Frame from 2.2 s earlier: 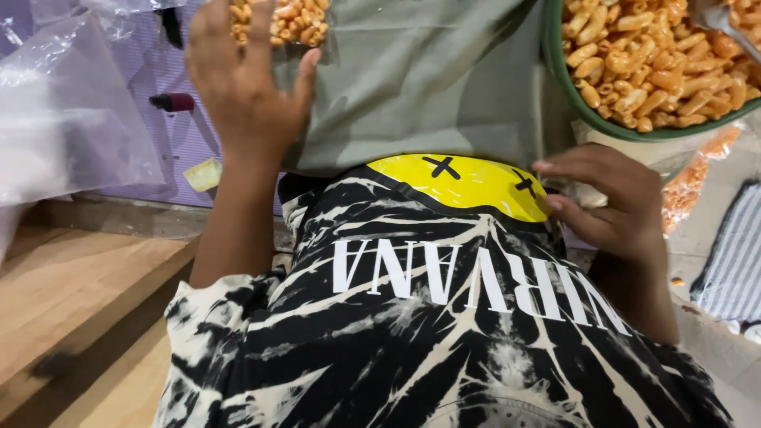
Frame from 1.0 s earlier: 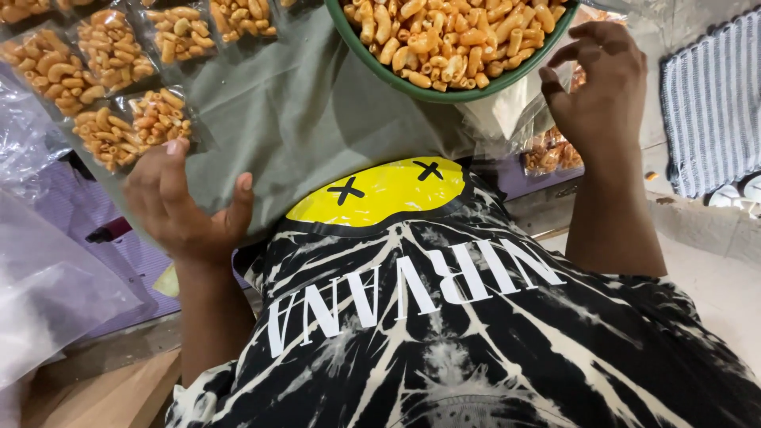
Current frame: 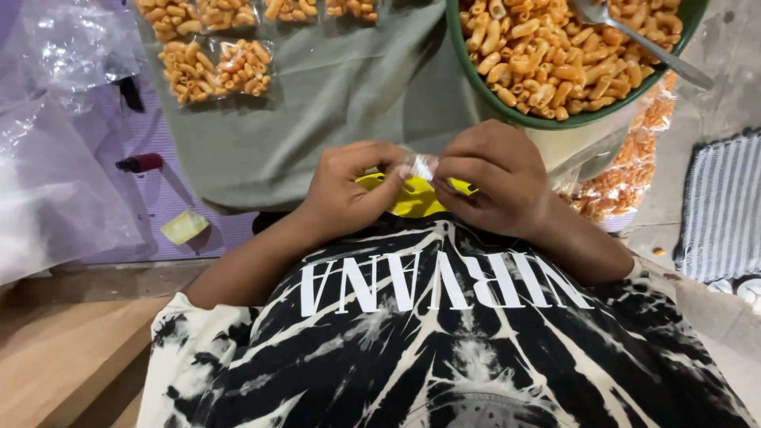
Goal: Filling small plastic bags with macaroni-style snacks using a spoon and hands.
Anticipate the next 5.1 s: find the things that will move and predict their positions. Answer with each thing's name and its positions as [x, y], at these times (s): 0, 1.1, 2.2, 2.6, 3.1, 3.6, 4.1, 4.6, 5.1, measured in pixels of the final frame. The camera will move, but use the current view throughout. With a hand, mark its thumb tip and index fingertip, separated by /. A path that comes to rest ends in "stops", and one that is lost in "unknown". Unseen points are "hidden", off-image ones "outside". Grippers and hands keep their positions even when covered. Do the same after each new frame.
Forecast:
small clear plastic bag: [420, 169] [403, 151] [397, 166] [388, 147] [386, 140] [388, 131] [380, 130] [362, 139] [373, 142]
left hand: [408, 168]/[414, 165] [398, 168]/[390, 132] [370, 138]/[358, 182] [342, 164]/[351, 153] [342, 152]/[351, 152] [332, 137]/[340, 129] [329, 130]/[342, 145] [387, 178]/[335, 81] [384, 155]/[364, 121]
right hand: [427, 170]/[433, 176] [430, 143]/[427, 139] [426, 176]/[419, 158] [446, 151]/[438, 149] [419, 144]/[419, 119] [419, 145]/[409, 136] [413, 168]/[402, 154] [405, 179]/[389, 147] [403, 180]/[390, 153]

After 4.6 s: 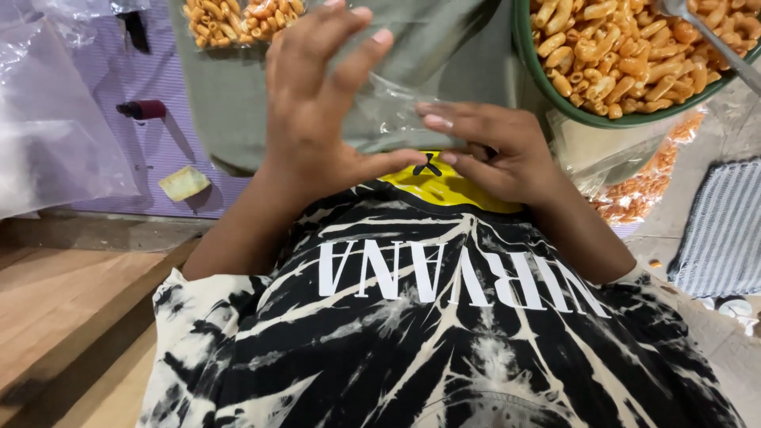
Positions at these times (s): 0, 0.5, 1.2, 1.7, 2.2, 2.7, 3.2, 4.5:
small clear plastic bag: [398, 109] [409, 115] [408, 111] [386, 94] [385, 89] [393, 91] stops
metal spoon: [717, 40] [717, 40] [717, 40] [717, 40] outside outside outside outside
left hand: [425, 157]/[384, 38] [418, 130]/[401, 90] [410, 125]/[394, 83] [397, 113]/[379, 66] [398, 109]/[384, 65] stops
right hand: [438, 159]/[428, 122] [436, 160]/[427, 129] [494, 173]/[499, 146] [737, 93]/outside outside outside outside outside

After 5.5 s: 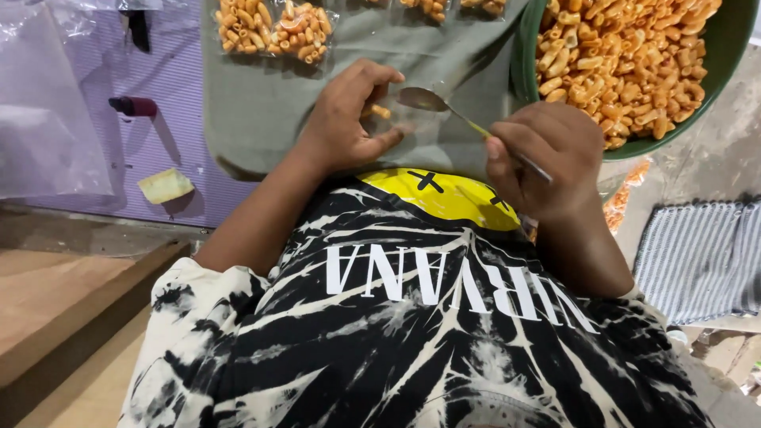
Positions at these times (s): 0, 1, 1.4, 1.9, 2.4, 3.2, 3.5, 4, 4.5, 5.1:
small clear plastic bag: [402, 117] [412, 106] [414, 106] [415, 107] [417, 105] [419, 105] [418, 104] [414, 106] stops
metal spoon: [473, 125] [744, 95] [722, 99] [711, 101] [757, 90] [709, 92] [711, 92] [711, 106] [580, 106] [485, 103]
right hand: [496, 137]/[495, 147] outside outside/[733, 105] outside/[755, 120] outside outside/[760, 112] outside/[739, 109] outside/[746, 130] [648, 86]/[605, 114] [523, 104]/[514, 131]

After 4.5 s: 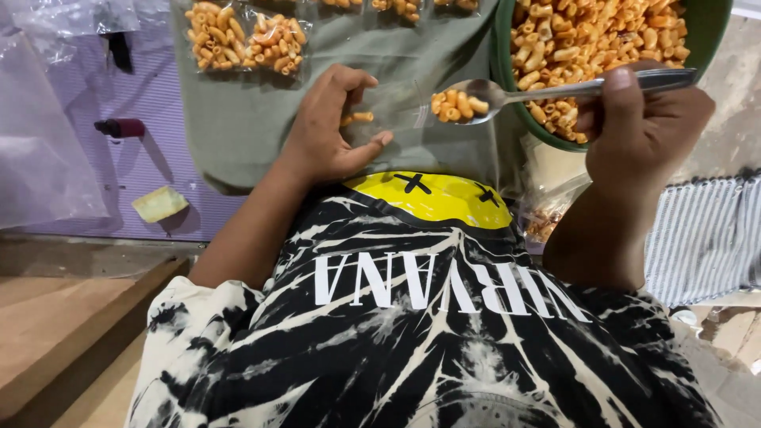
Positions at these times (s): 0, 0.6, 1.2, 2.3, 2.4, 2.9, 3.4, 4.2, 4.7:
small clear plastic bag: [386, 113] [388, 108] [389, 112] [398, 112] [395, 116] [395, 113] [399, 130] stops
metal spoon: [559, 92] [461, 96] [449, 114] [758, 42] outside [751, 54] [702, 58] [720, 64] [629, 92]
left hand: [386, 133]/[372, 89] [388, 134]/[370, 88] [360, 105]/[372, 99] [364, 109]/[377, 103] [364, 108]/[375, 105] [369, 112]/[373, 111] [377, 123]/[372, 122] [374, 113]/[375, 134] [369, 106]/[371, 129]
right hand: [625, 66]/[584, 99] [498, 95]/[493, 122] [476, 126]/[478, 123] outside/[755, 116] outside outside/[757, 81] [754, 79]/[736, 81] outside [708, 89]/[693, 108]

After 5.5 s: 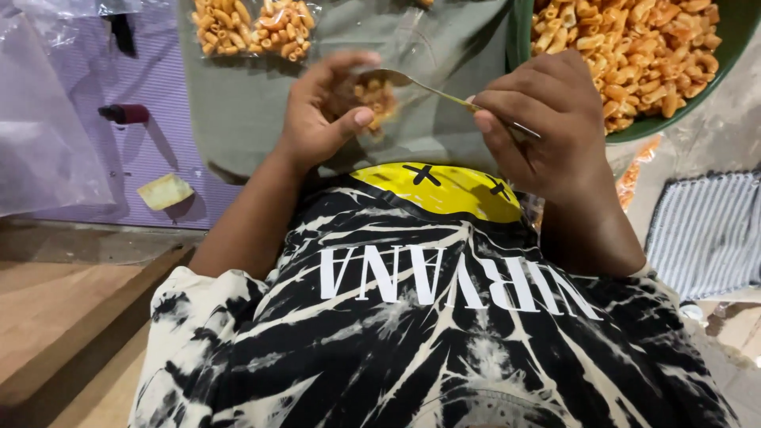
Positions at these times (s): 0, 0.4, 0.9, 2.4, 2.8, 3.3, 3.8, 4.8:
small clear plastic bag: [392, 90] [380, 86] [394, 112] [402, 105] [399, 103] [401, 99] [401, 84] [404, 84]
metal spoon: [449, 97] [450, 99] [449, 131] [442, 128] [456, 128] [440, 117] [446, 111] [754, 77]
left hand: [370, 109]/[369, 62] [359, 96]/[372, 67] [379, 128]/[386, 100] [373, 87]/[390, 91] [361, 74]/[383, 85] [360, 72]/[374, 76] [356, 67]/[381, 68] [362, 71]/[382, 67]
right hand: [479, 111]/[479, 111] [499, 139]/[496, 122] [467, 148]/[475, 137] [458, 147]/[467, 140] [475, 153]/[483, 146] [460, 140]/[464, 130] [469, 133]/[470, 122] outside

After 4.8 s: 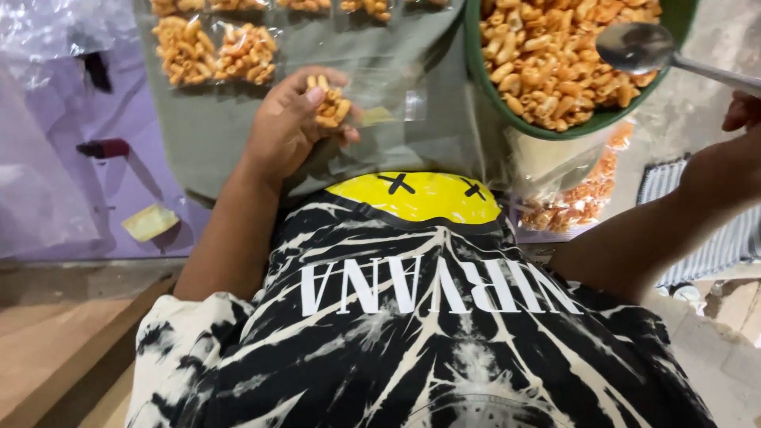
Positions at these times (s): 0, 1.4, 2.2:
metal spoon: [696, 67] [706, 46] [445, 87]
right hand: outside/[741, 107] outside/[734, 84] [492, 80]/[480, 102]

